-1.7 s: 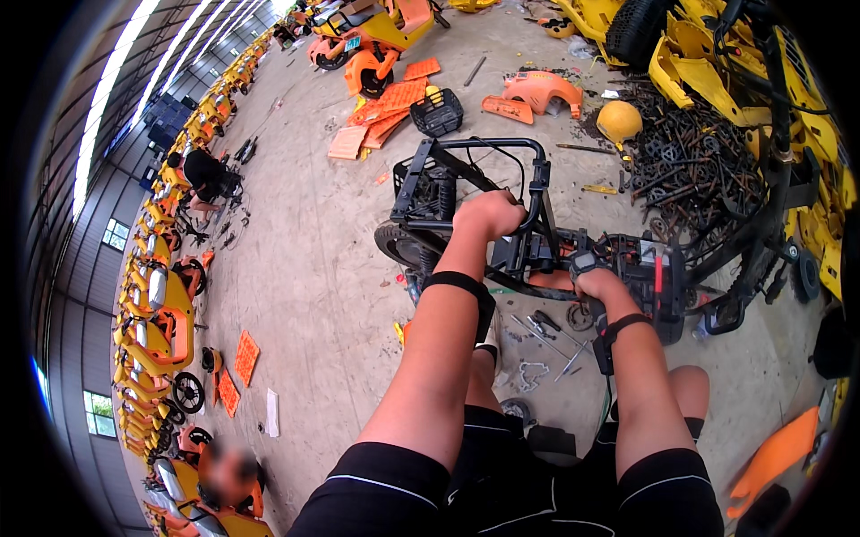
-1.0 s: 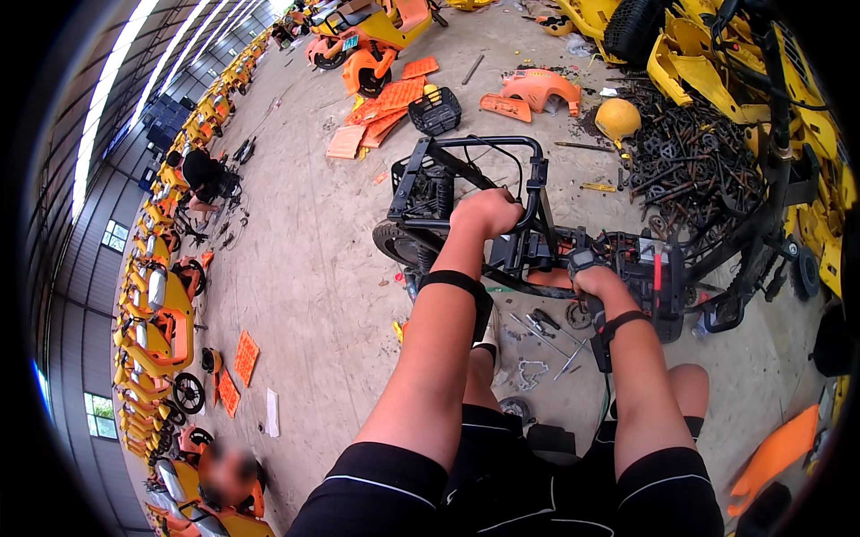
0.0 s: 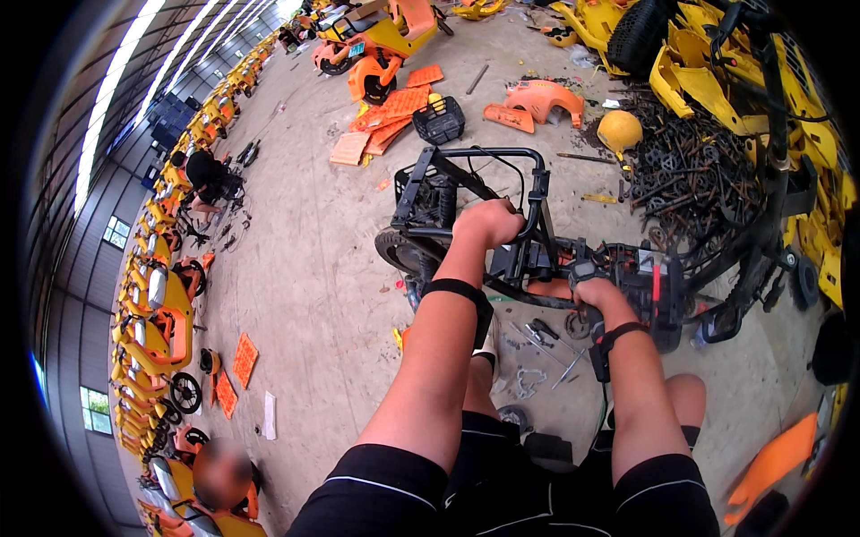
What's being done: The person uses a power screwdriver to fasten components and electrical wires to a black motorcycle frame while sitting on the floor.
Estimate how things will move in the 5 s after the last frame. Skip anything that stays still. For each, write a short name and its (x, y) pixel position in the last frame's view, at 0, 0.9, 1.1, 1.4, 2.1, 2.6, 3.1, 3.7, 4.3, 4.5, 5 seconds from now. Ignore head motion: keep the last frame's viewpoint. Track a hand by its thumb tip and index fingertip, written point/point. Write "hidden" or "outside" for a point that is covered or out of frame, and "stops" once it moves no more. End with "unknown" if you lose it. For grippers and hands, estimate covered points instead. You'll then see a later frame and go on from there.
grey, black and red power impact wrench: (586, 279) (583, 306) (579, 304) (594, 311) (598, 298) (603, 302) stops
left hand: (517, 221)/(511, 216) (508, 215)/(503, 212) (500, 218)/(492, 201) (576, 313)/(555, 298) (620, 320)/(607, 316) (627, 328)/(607, 324) (629, 329)/(607, 322) (630, 333)/(607, 328) stops
right hand: (577, 301)/(580, 301) (565, 297)/(566, 301) (561, 293)/(562, 298) (570, 292)/(569, 297) (586, 291)/(584, 300) (592, 295)/(589, 299) stops

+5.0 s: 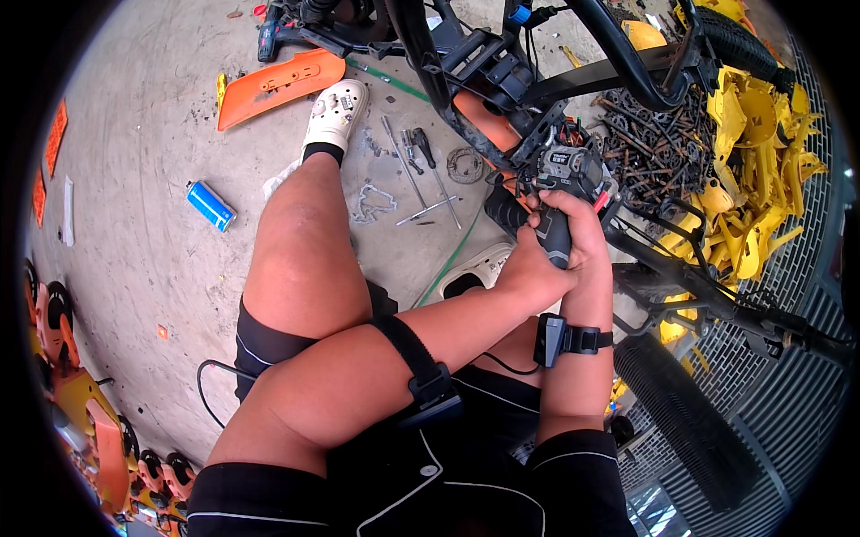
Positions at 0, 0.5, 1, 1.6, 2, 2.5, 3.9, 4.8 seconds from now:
grey, black and red power impact wrench: (555, 209) (556, 210) (556, 211) (555, 211) (554, 211) (554, 211) (551, 212) (529, 189)
left hand: (571, 280)/(531, 233) (572, 281)/(531, 236) (573, 280)/(531, 235) (574, 281)/(530, 235) (572, 280)/(529, 236) (574, 282)/(530, 236) (567, 274)/(530, 233) (535, 222)/(512, 221)
right hand: (546, 193)/(538, 195) (545, 193)/(540, 196) (545, 194)/(537, 197) (544, 195)/(536, 196) (544, 195)/(536, 195) (545, 196)/(536, 196) (541, 197)/(530, 198) (516, 170)/(517, 178)

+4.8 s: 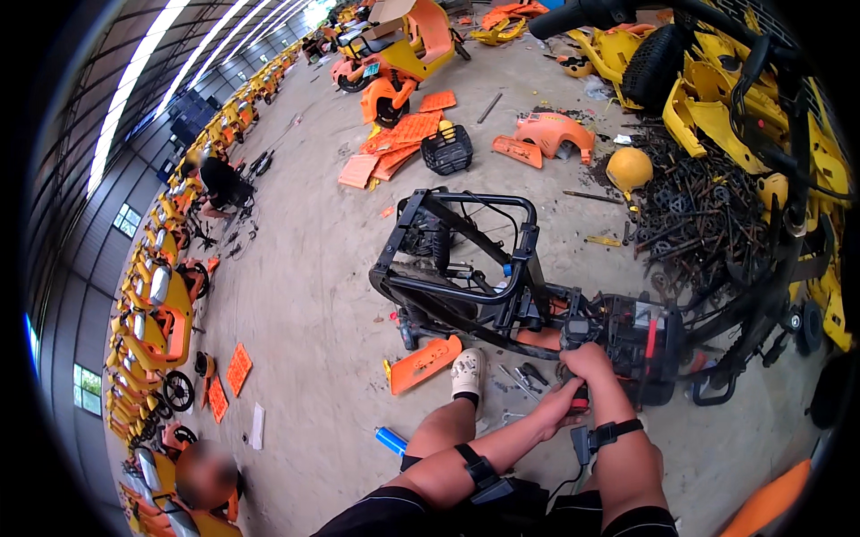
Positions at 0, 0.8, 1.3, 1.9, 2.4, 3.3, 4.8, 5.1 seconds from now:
left hand: (580, 377)/(579, 386) (585, 380)/(585, 390) (582, 379)/(581, 388) (583, 380)/(581, 387) (582, 380)/(581, 389) (581, 381)/(580, 391) (592, 369)/(587, 365) (591, 375)/(586, 370)
right hand: (561, 354)/(576, 358) (569, 356)/(579, 362) (564, 356)/(563, 362) (562, 355)/(563, 361) (561, 357)/(561, 362) (561, 358)/(559, 364) (562, 349)/(564, 357) (560, 352)/(566, 360)

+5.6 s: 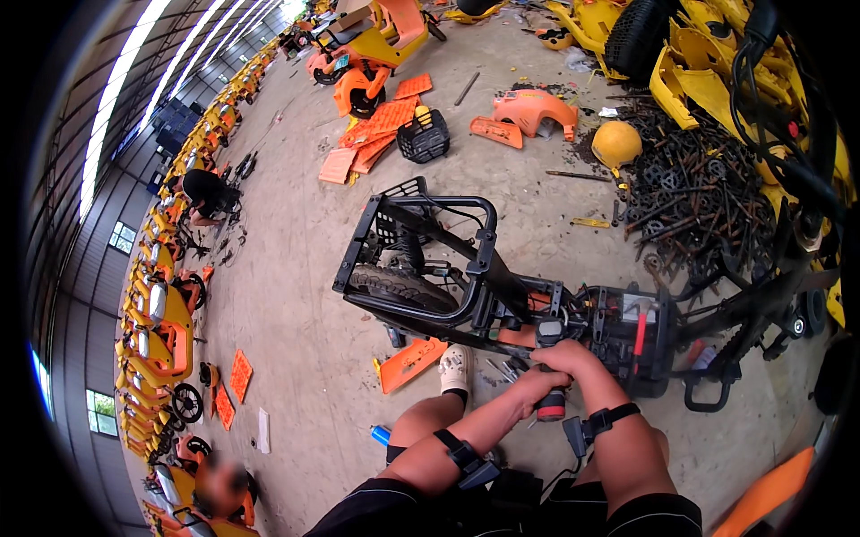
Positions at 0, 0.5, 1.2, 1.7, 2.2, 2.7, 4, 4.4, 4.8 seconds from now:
grey, black and red power impact wrench: (550, 367) (557, 369) (568, 363) (572, 364) (572, 360) (573, 362) (548, 366) stops
left hand: (569, 379)/(568, 375) (575, 378)/(572, 374) (588, 377)/(575, 369) (591, 379)/(571, 369) (593, 378)/(570, 369) (585, 377)/(582, 372) (566, 380)/(566, 378) (565, 383)/(563, 381) (561, 388)/(557, 382)
right hand: (534, 356)/(547, 358) (541, 361)/(555, 366) (549, 356)/(555, 365) (553, 358)/(552, 361) (556, 356)/(554, 359) (550, 359)/(553, 362) (546, 350)/(563, 326) outside/(748, 506) outside

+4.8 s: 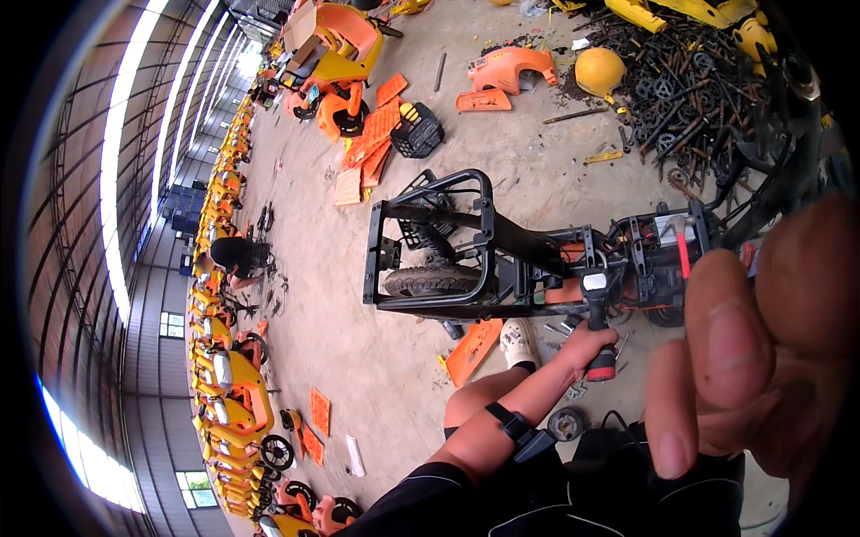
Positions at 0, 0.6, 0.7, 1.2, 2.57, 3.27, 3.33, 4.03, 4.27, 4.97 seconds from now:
grey, black and red power impact wrench: (598, 318) (601, 319) (600, 321) (603, 315) (618, 307) (614, 302) (614, 304) (606, 310) (611, 301) (606, 345)
left hand: (617, 334)/(612, 328) (619, 336)/(614, 329) (621, 335)/(615, 328) (621, 331)/(617, 323) (641, 323)/(622, 312) (631, 320)/(609, 317) (628, 323)/(608, 318) (631, 304)/(627, 304) (640, 305)/(626, 305) (596, 386)/(576, 337)

